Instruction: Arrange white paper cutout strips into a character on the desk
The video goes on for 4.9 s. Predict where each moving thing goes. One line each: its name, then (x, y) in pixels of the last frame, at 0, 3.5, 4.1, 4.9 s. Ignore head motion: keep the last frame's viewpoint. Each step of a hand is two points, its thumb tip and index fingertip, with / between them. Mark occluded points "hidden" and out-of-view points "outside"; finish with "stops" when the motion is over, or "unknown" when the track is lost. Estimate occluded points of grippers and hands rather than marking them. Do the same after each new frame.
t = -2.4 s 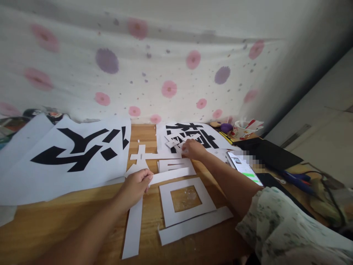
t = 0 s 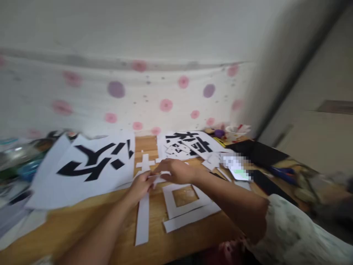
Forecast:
long white paper strip: (163, 177) (169, 172) (155, 157) (168, 167)
left hand: (156, 177)/(156, 179) (156, 175)/(155, 175) (143, 167)/(143, 167) (153, 173)/(153, 173)

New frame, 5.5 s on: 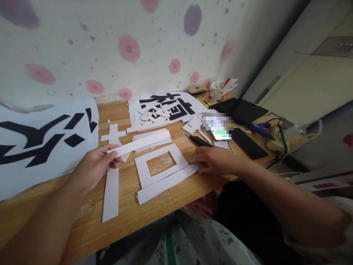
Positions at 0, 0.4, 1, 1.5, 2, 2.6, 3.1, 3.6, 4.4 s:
long white paper strip: (141, 144) (139, 144) (144, 146) (149, 151) (169, 173) (171, 186) (172, 187) (172, 186) (171, 184)
long white paper strip: (170, 182) (171, 181) (171, 185) (171, 184) (163, 188) (168, 182) (168, 182) (169, 180) hidden
left hand: (120, 153)/(121, 151) (120, 153)/(121, 152) (123, 155)/(124, 152) (124, 157)/(126, 152) (142, 175)/(139, 168) (138, 211)/(137, 196) (142, 223)/(144, 193) (140, 203)/(135, 198) (140, 201)/(134, 200)
right hand: (199, 173)/(192, 168) (199, 169)/(194, 168) (202, 172)/(195, 172) (203, 175)/(199, 174) (201, 174)/(197, 161) (197, 176)/(191, 172) (192, 171)/(191, 172) (205, 191)/(189, 169) unknown

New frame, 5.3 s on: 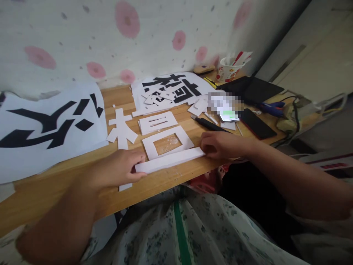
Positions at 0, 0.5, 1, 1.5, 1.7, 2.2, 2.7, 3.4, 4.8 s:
long white paper strip: (170, 160) (165, 139) (168, 152) (173, 164) stops
long white paper strip: hidden (167, 165) (182, 196) (191, 197) (197, 188) (207, 98) hidden hidden (175, 96)
white rectangular paper frame: hidden hidden hidden hidden hidden hidden hidden (156, 98) (173, 134)
left hand: (145, 173)/(137, 172) (139, 161)/(132, 160) (145, 170)/(136, 167) (148, 180)/(140, 177) (151, 178)/(144, 176) (150, 176)/(144, 169) (143, 153)/(140, 157) (143, 152)/(141, 155) (141, 149)/(142, 149)
right hand: (209, 154)/(207, 155) (201, 159)/(197, 153) (205, 163)/(205, 166) (222, 171)/(215, 171) (228, 166)/(220, 164) (227, 113)/(227, 109) (178, 90)/(178, 86) (157, 103)/(159, 101) (169, 120)/(172, 122)

